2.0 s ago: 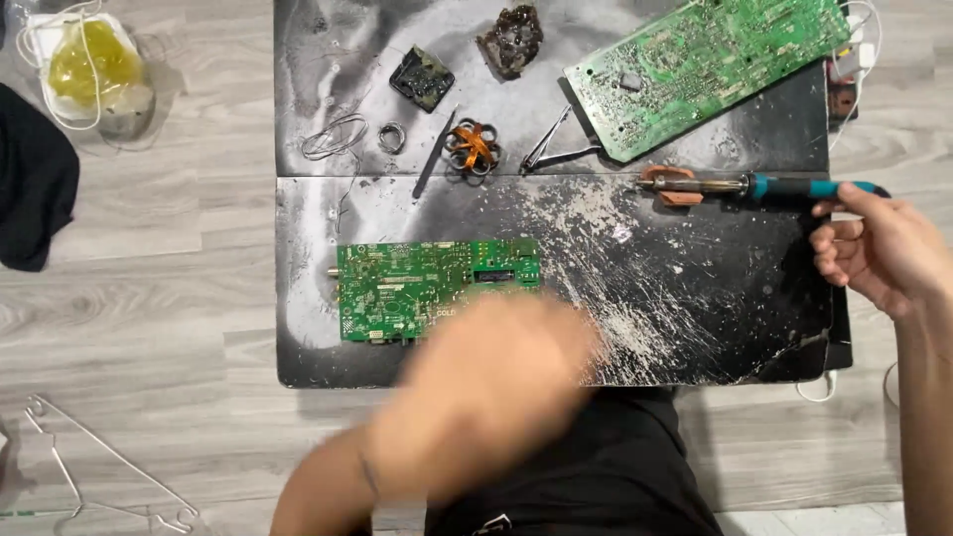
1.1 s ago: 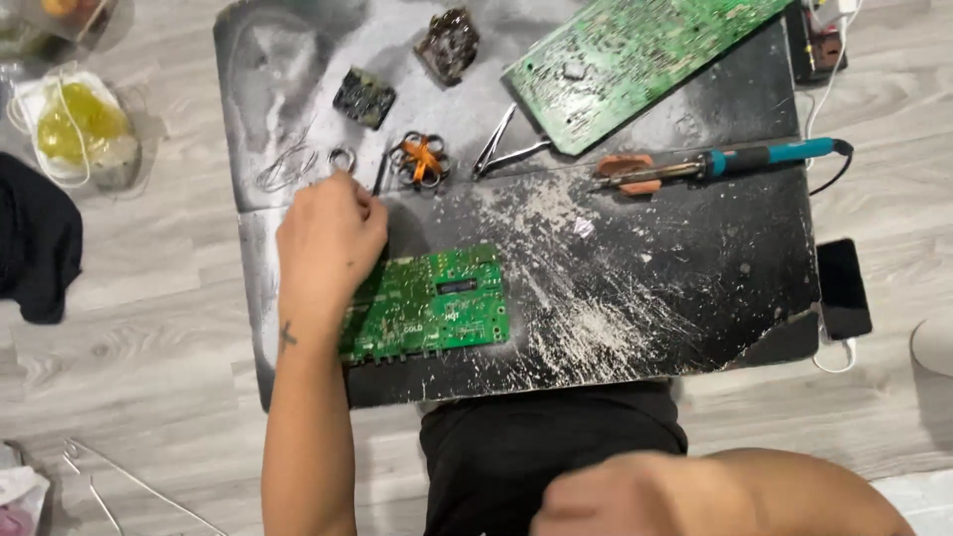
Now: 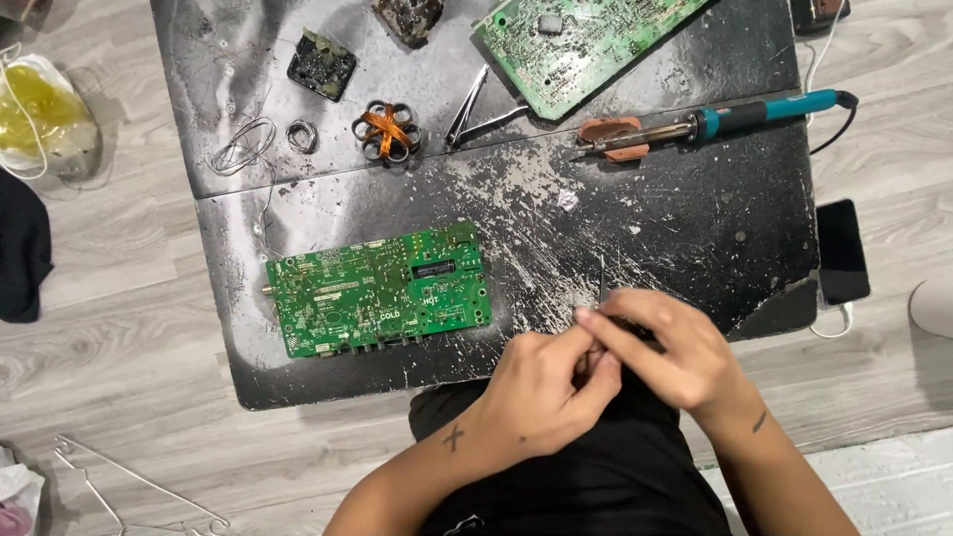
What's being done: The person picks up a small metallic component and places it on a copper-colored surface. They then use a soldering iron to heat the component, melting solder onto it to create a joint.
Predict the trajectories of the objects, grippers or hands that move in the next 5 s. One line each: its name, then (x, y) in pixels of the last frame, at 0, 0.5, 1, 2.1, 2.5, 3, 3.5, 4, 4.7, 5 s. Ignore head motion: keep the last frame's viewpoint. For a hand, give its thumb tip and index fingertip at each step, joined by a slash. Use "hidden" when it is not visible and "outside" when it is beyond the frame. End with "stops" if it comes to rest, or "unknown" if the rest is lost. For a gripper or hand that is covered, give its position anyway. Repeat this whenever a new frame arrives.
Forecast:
black tweezers: (605, 298) (604, 237) (606, 232) (594, 227) (591, 235) (606, 226) (626, 237) (630, 242) (659, 227) (661, 227)
small silver solder piece: (567, 198) (567, 198) (567, 198) (567, 198) (567, 198) (564, 199) (559, 222) (561, 240) (555, 256) (551, 284)
left hand: (609, 363)/(590, 372) (621, 349)/(592, 368) (622, 350)/(597, 367) (619, 349)/(596, 363) (619, 349)/(596, 364) (619, 350)/(596, 363) (620, 348)/(595, 365) (619, 349)/(595, 366) (589, 301)/(559, 250) (586, 336)/(564, 287)
right hand: (599, 328)/(594, 316) (610, 234)/(604, 235) (608, 226)/(601, 223) (604, 228)/(597, 228) (598, 233)/(591, 233) (599, 218)/(592, 215) (596, 226)/(590, 226) (605, 236)/(598, 236) (639, 219)/(634, 224) (638, 219)/(633, 225)

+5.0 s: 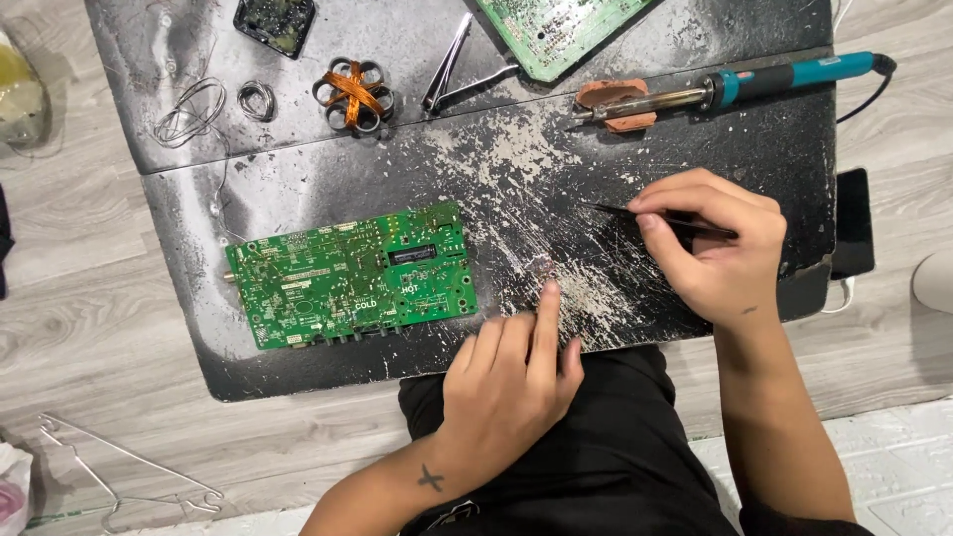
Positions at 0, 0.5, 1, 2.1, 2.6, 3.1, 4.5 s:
black tweezers: (667, 220) (655, 221) (655, 221) (640, 228) (610, 222) stops
small silver solder piece: (542, 266) hidden hidden (550, 337) (564, 331) (578, 324) (557, 366)
left hand: (578, 335)/(555, 282) (567, 347)/(559, 284) (551, 397)/(566, 368) (526, 332)/(527, 293) (541, 332)/(535, 304) (564, 328)/(563, 300) (535, 368)/(548, 357)
right hand: (640, 206)/(634, 213) (631, 204)/(626, 213) (632, 205)/(625, 211) (620, 206)/(607, 207) (589, 288)/(609, 255) (568, 332)/(588, 315) (546, 379)/(565, 343)

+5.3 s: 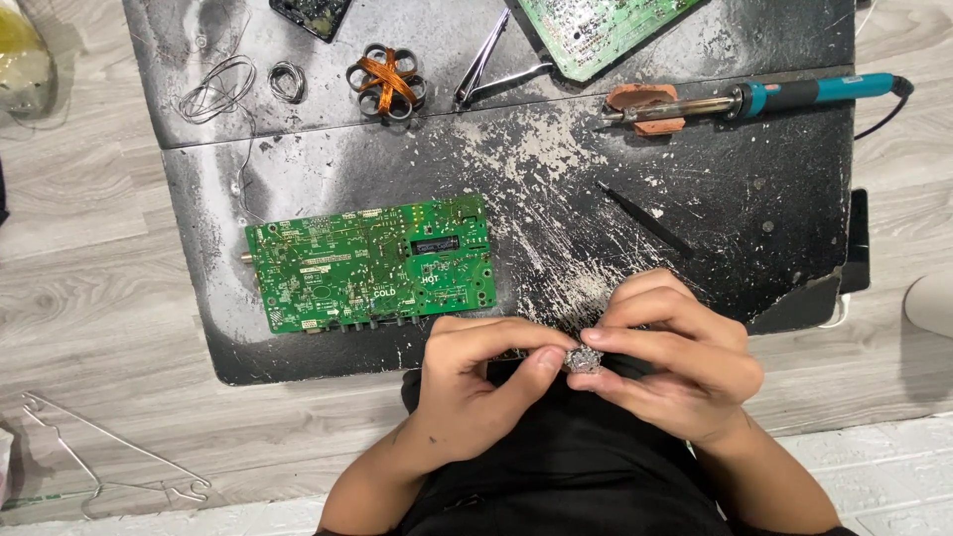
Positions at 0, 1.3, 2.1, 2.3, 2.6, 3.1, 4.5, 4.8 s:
small silver solder piece: (582, 359) (576, 318) (578, 318) (575, 324) (580, 329) (583, 308) (531, 308) (537, 320)
left hand: (556, 347)/(570, 347) (561, 325)/(564, 306) (569, 326)/(572, 315) (564, 322)/(572, 315) (561, 338)/(572, 306) (571, 315)/(571, 286) (404, 270)/(470, 158) (417, 265)/(491, 161)
right hand: (574, 379)/(591, 332) (590, 326)/(573, 336) (588, 328)/(583, 321) (585, 324)/(585, 330) (593, 327)/(589, 340) (589, 319)/(588, 288) (563, 363)/(530, 343) (578, 353)/(568, 348)

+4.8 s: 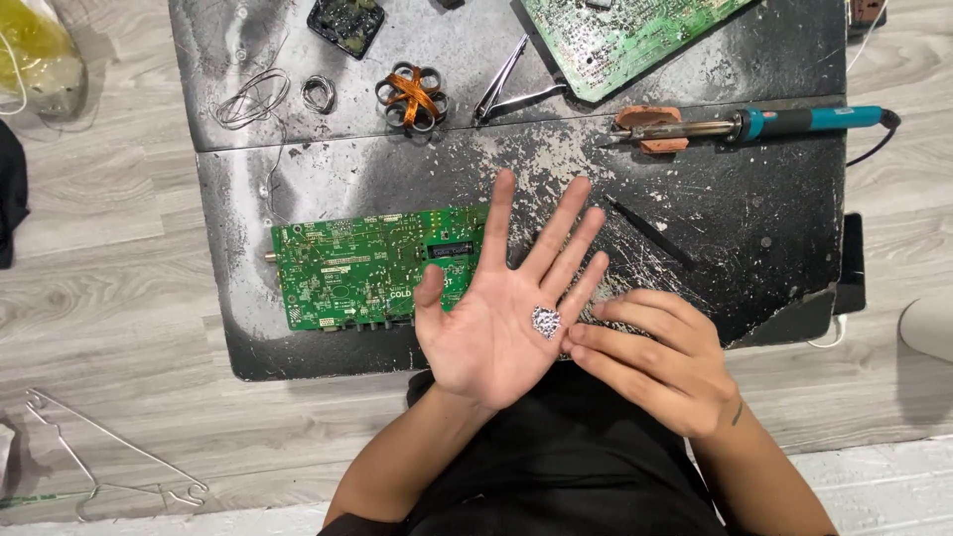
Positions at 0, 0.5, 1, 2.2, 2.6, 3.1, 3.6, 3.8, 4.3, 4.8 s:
small silver solder piece: (545, 322) (536, 325) (525, 316) (561, 329) (551, 295) (541, 261) (600, 267) (618, 291) hidden hidden
teal soldering iron: (749, 125) (749, 125) (749, 125) (749, 125) (749, 125) (749, 125) (749, 125) (749, 125) (753, 117) (768, 105)
left hand: (437, 263)/(507, 171) (421, 287)/(483, 173) (418, 283)/(471, 176) (536, 352)/(555, 280) (512, 342)/(511, 335) (515, 294)/(527, 285) (562, 263)/(572, 217) (611, 305)/(620, 280) (550, 214)/(551, 208) (539, 210)/(556, 217)
right hand: (584, 353)/(575, 347) (560, 394)/(546, 322) (544, 391)/(527, 324) (557, 348)/(560, 341) (584, 289)/(578, 275) (558, 277)/(559, 242) (602, 278)/(606, 270) (626, 286)/(632, 285) (780, 131)/(795, 72) (795, 108)/(786, 77)

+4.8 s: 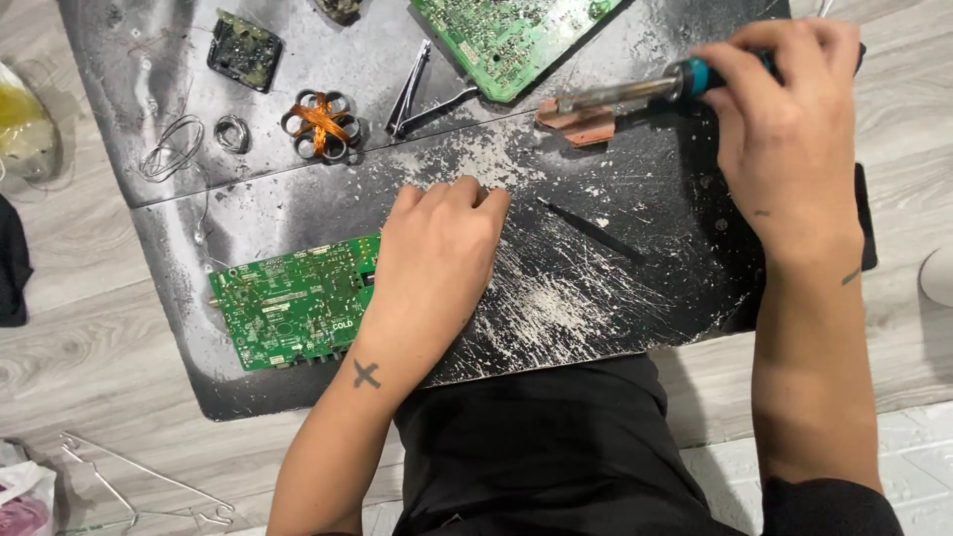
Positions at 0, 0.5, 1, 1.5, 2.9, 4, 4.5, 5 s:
copper-colored curved shard: (578, 122) (578, 122) (591, 124) (589, 122) (490, 241) (482, 239) (489, 255) (486, 264)
teal soldering iron: (691, 77) (782, 30) (836, 15) (832, 14) (779, 33) (782, 30) (738, 5) (673, 110)
left hand: (463, 224)/(479, 230) (493, 171)/(535, 158) (563, 115)/(570, 115) (590, 135)/(582, 130) (478, 273)/(487, 222) (453, 257)/(469, 218) (482, 277)/(482, 240) (476, 287)/(472, 242)
right hand: (721, 76)/(701, 45) (806, 56)/outside (836, 48)/outside (836, 45)/outside (801, 58)/(780, 6) (799, 45)/outside outside (700, 72)/(718, 30)

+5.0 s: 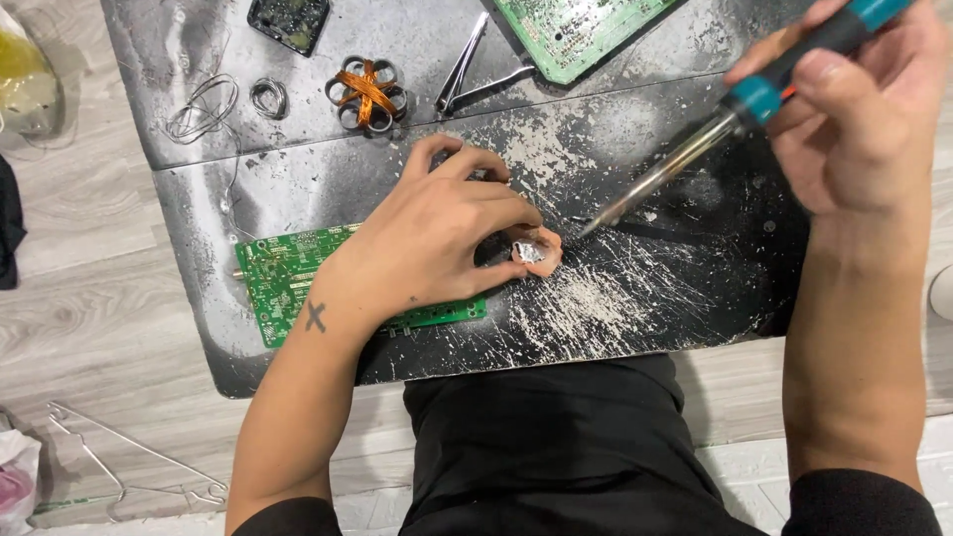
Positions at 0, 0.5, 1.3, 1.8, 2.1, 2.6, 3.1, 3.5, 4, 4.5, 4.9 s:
teal soldering iron: (753, 101) (674, 145) (652, 153) stops
left hand: (529, 273)/(528, 227) (539, 279)/(533, 230) (472, 219)/(493, 196) (471, 225)/(487, 199) (501, 269)/(506, 213) (540, 277)/(501, 230) (529, 278)/(497, 226) (550, 275)/(487, 237) (535, 273)/(491, 223) (493, 254)/(481, 246) (489, 256)/(482, 246)
right hand: (796, 62)/(815, 19) (705, 114)/(727, 68) (676, 122)/(705, 80) stops

